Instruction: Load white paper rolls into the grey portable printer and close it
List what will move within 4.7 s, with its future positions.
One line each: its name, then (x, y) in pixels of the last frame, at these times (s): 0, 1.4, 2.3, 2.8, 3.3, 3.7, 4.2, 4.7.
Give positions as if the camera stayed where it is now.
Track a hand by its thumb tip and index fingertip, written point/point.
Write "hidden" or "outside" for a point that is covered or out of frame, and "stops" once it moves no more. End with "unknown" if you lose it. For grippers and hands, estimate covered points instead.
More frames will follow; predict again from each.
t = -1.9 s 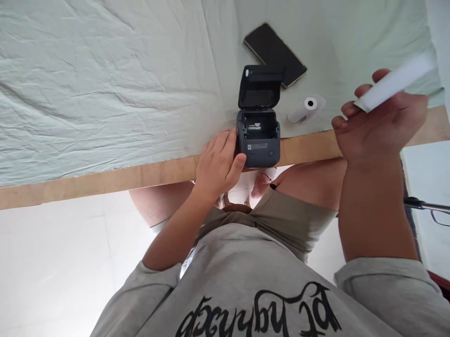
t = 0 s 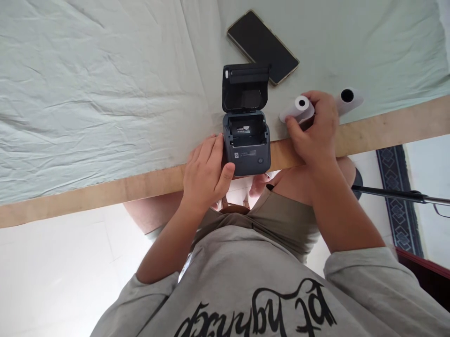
thick white paper roll: (297, 110) (298, 111) (247, 120) (248, 137) (249, 145) (251, 155) stops
left hand: (233, 166)/(224, 135) (238, 162)/(224, 136) (239, 161)/(225, 135) (239, 161)/(224, 136) (241, 160)/(226, 134) (243, 163)/(227, 135) (243, 165)/(225, 134) (246, 168)/(235, 136)
right hand: (289, 120)/(298, 100) (295, 120)/(303, 106) (248, 123)/(247, 126) (256, 141)/(254, 145) (257, 172)/(250, 170) (268, 118)/(280, 81) (278, 122)/(275, 106) (261, 131)/(261, 114)

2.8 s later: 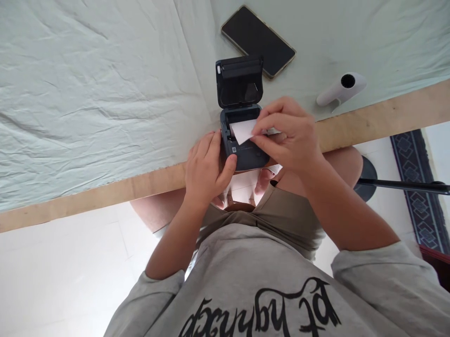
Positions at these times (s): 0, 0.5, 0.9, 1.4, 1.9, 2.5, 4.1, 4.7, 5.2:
thick white paper roll: (244, 130) (246, 139) (247, 148) stops
left hand: (236, 155)/(222, 132) (238, 154)/(223, 130) (240, 157)/(225, 131) (241, 159)/(223, 130) (243, 162)/(233, 131) (251, 171)/(222, 130) (248, 167)/(224, 131) stops
right hand: (252, 134)/(250, 138) (255, 166)/(248, 164) (263, 110)/(271, 71) (272, 112)/(269, 97) (256, 124)/(256, 106) (264, 122)/(257, 106) (257, 138)/(263, 108) (274, 120)/(260, 131) (271, 126)/(263, 111)

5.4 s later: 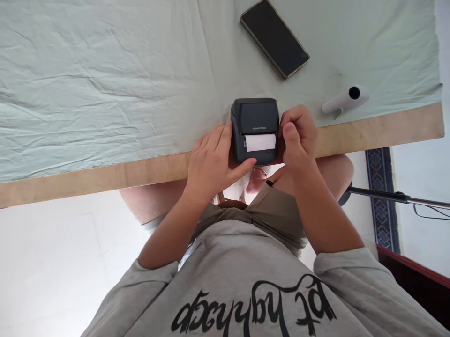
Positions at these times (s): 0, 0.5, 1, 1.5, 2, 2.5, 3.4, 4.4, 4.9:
thin white paper roll: (345, 99) (345, 99) (345, 99) (345, 99) (345, 99) (345, 99) (344, 103) (337, 110) (334, 110)
thick white paper roll: (260, 142) (260, 142) (260, 142) (256, 129) (329, 86) (316, 102) (303, 105) stops
right hand: (286, 125)/(277, 130) (299, 128)/(284, 105) (285, 102)/(279, 67) (248, 123)/(256, 116) (323, 93)/(311, 79) (292, 102)/(304, 99) (328, 112)/(349, 93) (328, 122)/(346, 98) (328, 118)/(329, 101)

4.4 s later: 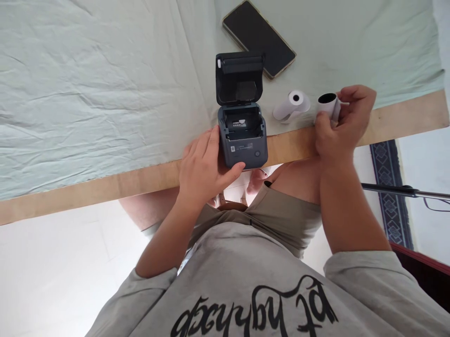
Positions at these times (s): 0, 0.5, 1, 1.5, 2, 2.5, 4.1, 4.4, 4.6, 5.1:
grey portable printer: (243, 133) (242, 133) (242, 133) (243, 134) (242, 136) (242, 135) (244, 135) (245, 142) (245, 142) (246, 147)
thin white paper roll: (328, 108) (323, 109) (314, 118) (336, 107) (239, 117) (234, 127) (250, 136) (252, 139) (252, 147) (251, 144)
left hand: (244, 163)/(219, 127) (245, 164)/(218, 129) (244, 163)/(220, 128) (244, 164)/(219, 129) (245, 165)/(222, 129) (244, 164)/(221, 129) (272, 68)/(265, 78) (288, 56)/(267, 80) (304, 61)/(277, 91) (273, 90)/(261, 106)
right hand: (319, 121)/(335, 95) (319, 116)/(318, 99) (315, 124)/(309, 112) (332, 106)/(344, 103) (242, 126)/(243, 122) (243, 125)/(243, 127) (255, 155)/(246, 153) (254, 155)/(247, 151) (256, 154)/(246, 153) (258, 153)/(245, 154)

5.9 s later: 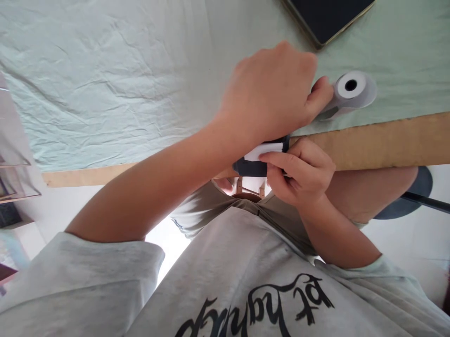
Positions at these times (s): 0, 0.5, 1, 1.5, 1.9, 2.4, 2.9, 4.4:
grey portable printer: (259, 159) (262, 154) (262, 155) (264, 152) (260, 152) (257, 133) (258, 132) (247, 134)
thin white paper roll: (263, 151) (263, 151) (265, 152) (267, 149) (267, 150) (265, 150) (263, 153) (264, 131)
left hand: (320, 76)/(291, 102) (309, 76)/(298, 77) (308, 76)/(300, 82) (308, 77)/(302, 70) (303, 37)/(289, 66) (255, 188)/(233, 123) (259, 173)/(233, 118) (244, 168)/(230, 127)
right hand: (272, 159)/(258, 161) (272, 161)/(264, 159) (276, 165)/(270, 155) (283, 164)/(281, 150) (281, 162)/(278, 149) (285, 143)/(285, 156) (283, 126)/(292, 151) (265, 125)/(256, 115)

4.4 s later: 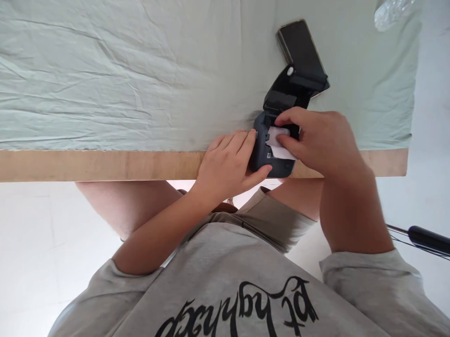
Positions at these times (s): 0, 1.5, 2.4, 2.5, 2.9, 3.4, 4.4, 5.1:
thin white paper roll: (280, 141) (352, 129) stops
thick white paper roll: (320, 129) (320, 129) (315, 130) (314, 130) (328, 126) (290, 123) (281, 133) (280, 145)
left hand: (269, 166)/(255, 132) (272, 165)/(254, 133) (270, 163)/(254, 133) (270, 163)/(254, 133) (270, 163)/(255, 133) (268, 163)/(254, 133) (272, 141)/(264, 118) (272, 156)/(257, 129)
right hand: (281, 137)/(277, 128) (350, 140)/(380, 124) unknown

